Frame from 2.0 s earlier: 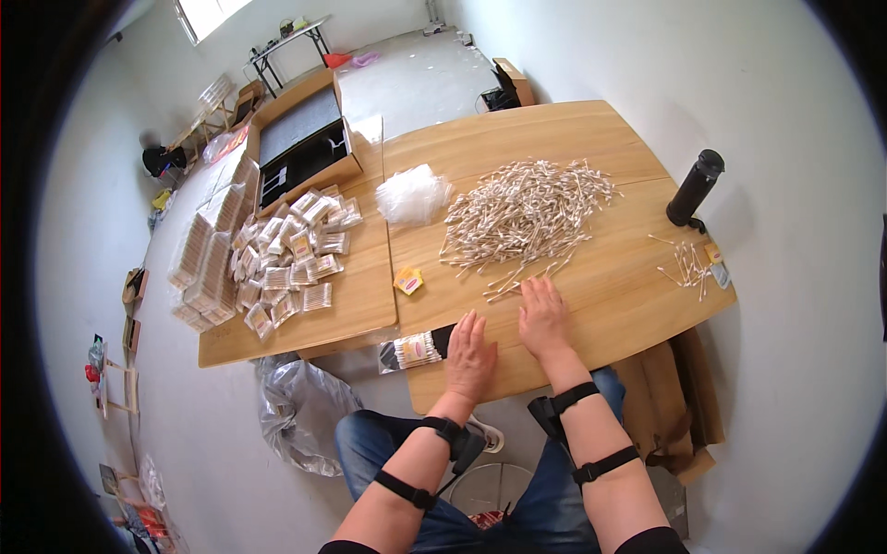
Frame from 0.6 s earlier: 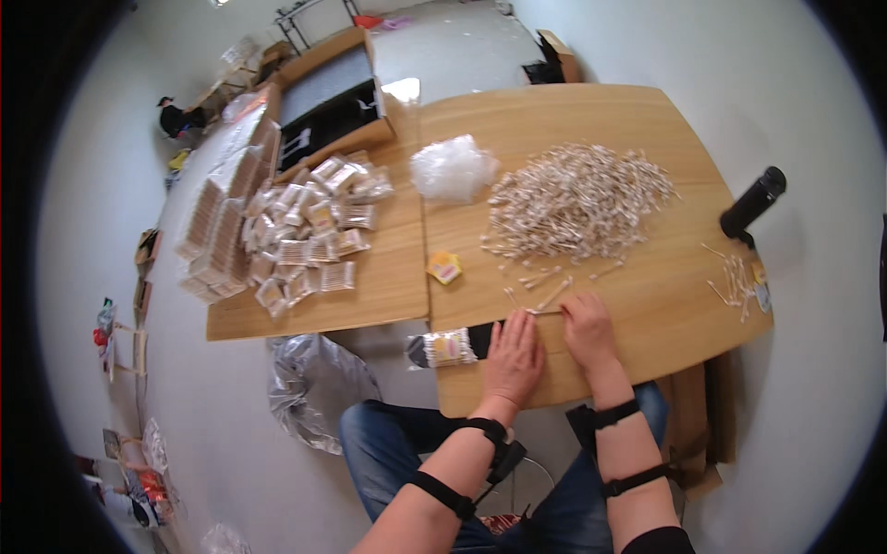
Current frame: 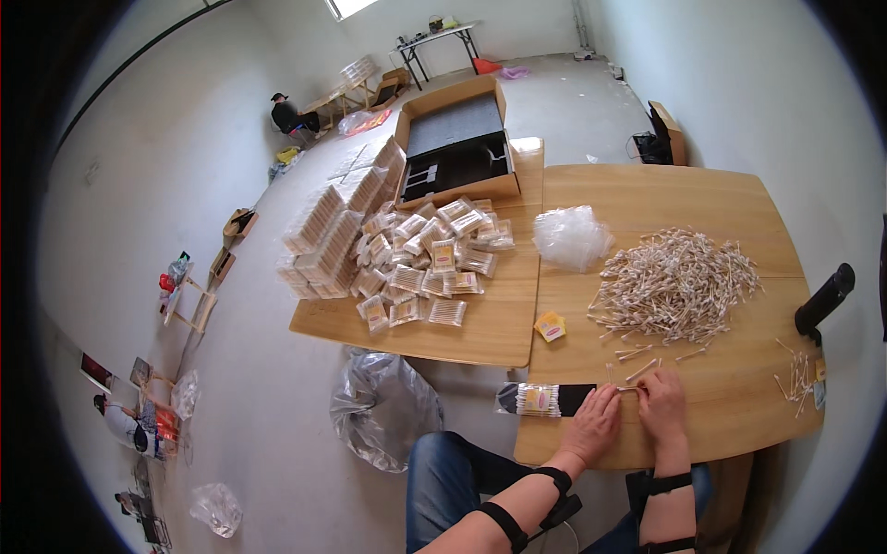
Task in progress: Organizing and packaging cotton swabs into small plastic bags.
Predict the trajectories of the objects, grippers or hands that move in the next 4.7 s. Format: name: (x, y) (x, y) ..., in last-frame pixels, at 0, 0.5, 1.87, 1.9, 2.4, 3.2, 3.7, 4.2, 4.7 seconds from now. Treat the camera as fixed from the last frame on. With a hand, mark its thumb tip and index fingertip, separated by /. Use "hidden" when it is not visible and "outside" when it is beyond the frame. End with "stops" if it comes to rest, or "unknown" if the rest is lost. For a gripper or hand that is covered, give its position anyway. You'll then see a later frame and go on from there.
left hand: (618, 414)/(620, 393) (617, 421)/(625, 400) (618, 413)/(618, 384) (618, 412)/(618, 385) (616, 411)/(614, 383) (614, 409)/(610, 375) (615, 413)/(613, 385) stops
right hand: (642, 392)/(645, 386) (636, 386)/(640, 384) (642, 392)/(642, 387) (641, 390)/(641, 384) (634, 379)/(634, 367) (634, 381)/(635, 381) (665, 369)/(662, 362) (651, 366)/(648, 355) (652, 371)/(659, 351)

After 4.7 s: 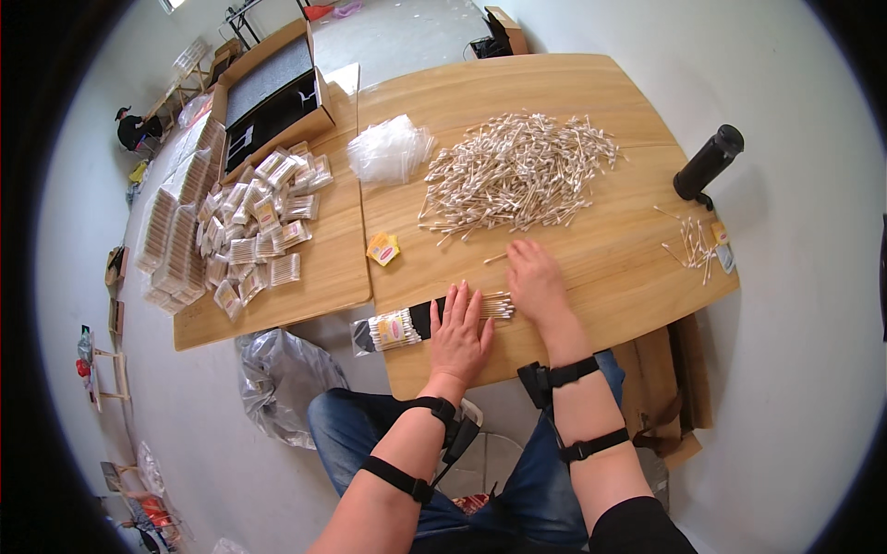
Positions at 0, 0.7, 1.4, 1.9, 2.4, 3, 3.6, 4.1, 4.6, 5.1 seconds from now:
right hand: (509, 269)/(511, 246) (481, 284)/(482, 259) (479, 285)/(477, 262) (506, 272)/(498, 255) (522, 270)/(526, 266) (498, 281)/(498, 277) (530, 280)/(533, 275) (529, 274)/(526, 267) (503, 278)/(506, 275) (488, 278)/(489, 271)

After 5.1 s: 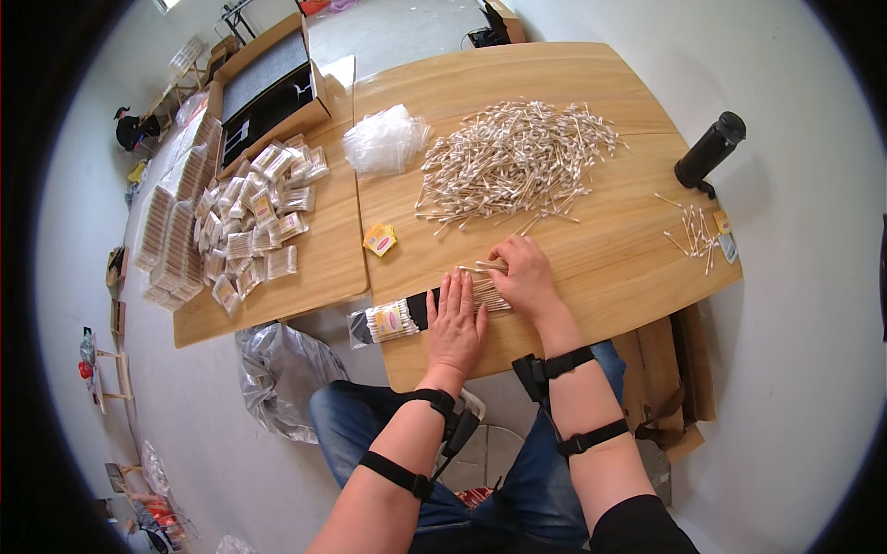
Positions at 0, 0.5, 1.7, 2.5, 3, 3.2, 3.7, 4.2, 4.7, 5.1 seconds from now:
right hand: (492, 266)/(494, 259) (492, 260)/(494, 258) (492, 305)/(499, 263) (494, 311)/(496, 269) (497, 312)/(495, 274) (494, 307)/(493, 268) (517, 291)/(519, 256) (528, 284)/(528, 254) (537, 270)/(538, 249) (536, 267)/(534, 247)

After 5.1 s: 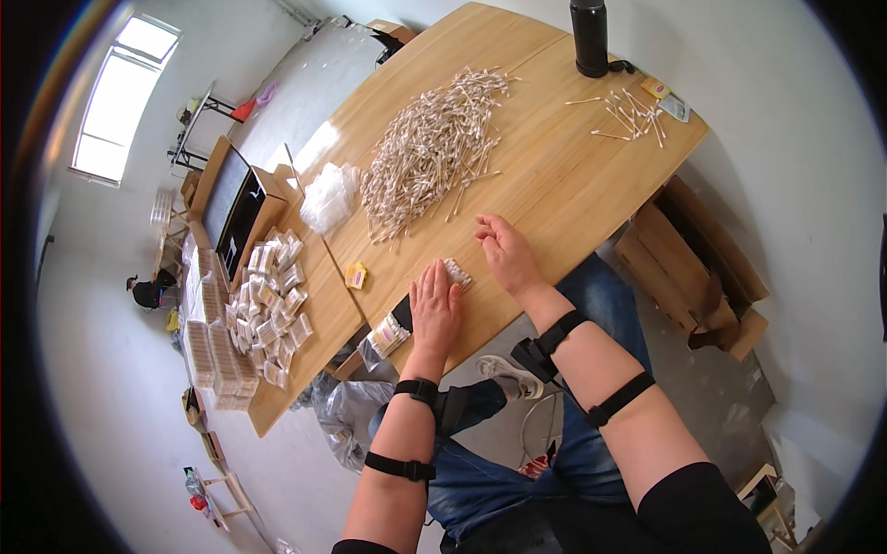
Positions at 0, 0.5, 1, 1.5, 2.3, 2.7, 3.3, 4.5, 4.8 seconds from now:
right hand: (485, 235)/(477, 219) (463, 272)/(457, 241) (465, 279)/(456, 246) (462, 297)/(453, 260) (465, 299)/(452, 263) (465, 296)/(453, 262) (484, 277)/(477, 282) (479, 276)/(475, 281) (478, 276)/(474, 276)

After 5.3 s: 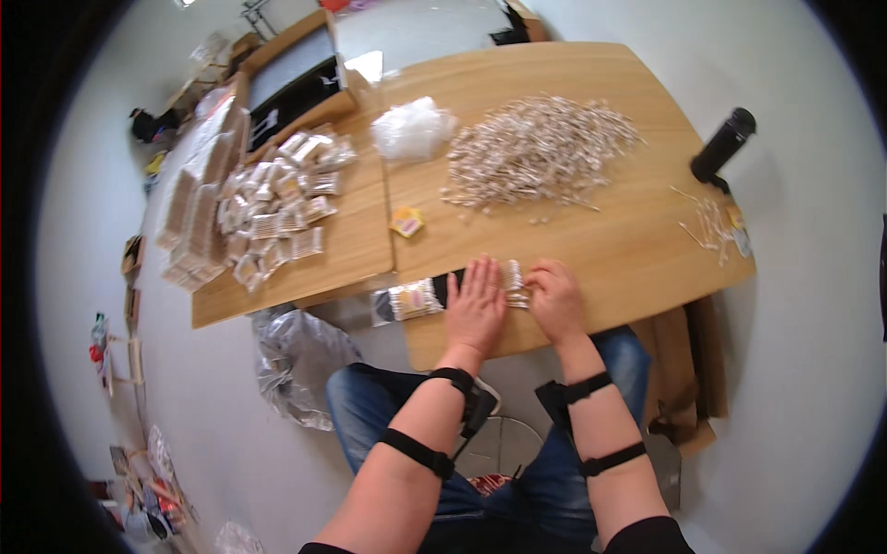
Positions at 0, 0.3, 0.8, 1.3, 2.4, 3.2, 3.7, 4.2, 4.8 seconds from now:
small clear plastic bag of cotton swabs with yellow label: (410, 299) (410, 299) (410, 299) (410, 299) (410, 299) (410, 299) (410, 299) (431, 294) (429, 295)
small bunch of wooden cotton swabs: (507, 284) (514, 284) (514, 284) (514, 284) (512, 287) (514, 293) (514, 282) (500, 281) (457, 288)
right hand: (538, 285)/(531, 284) (544, 288)/(536, 286) (543, 286)/(535, 281) (540, 288)/(531, 282) (538, 286)/(529, 277) (548, 259)/(539, 253) (520, 297)/(523, 262) (514, 295)/(512, 260) (463, 301)/(458, 266)

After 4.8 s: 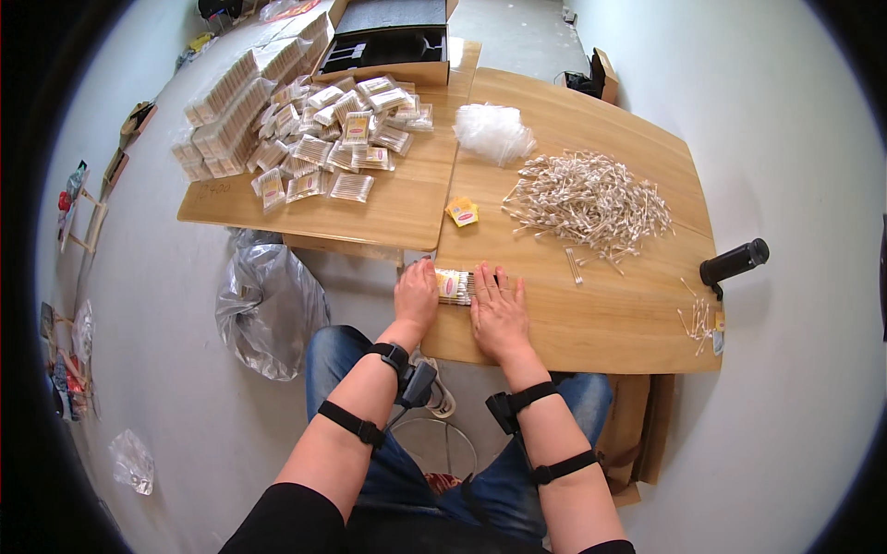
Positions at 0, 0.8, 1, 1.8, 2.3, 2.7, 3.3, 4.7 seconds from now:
small clear plastic bag of cotton swabs with yellow label: (443, 285) (446, 287) (445, 288) (450, 290) (402, 286) (418, 361) (489, 435) (492, 457)
left hand: (431, 265)/(429, 262) (426, 262)/(421, 279) (422, 263)/(417, 278) (442, 290)/(452, 262) (399, 289)/(400, 267) (421, 354)/(421, 334) (495, 424)/(508, 412) (491, 465)/(502, 456)

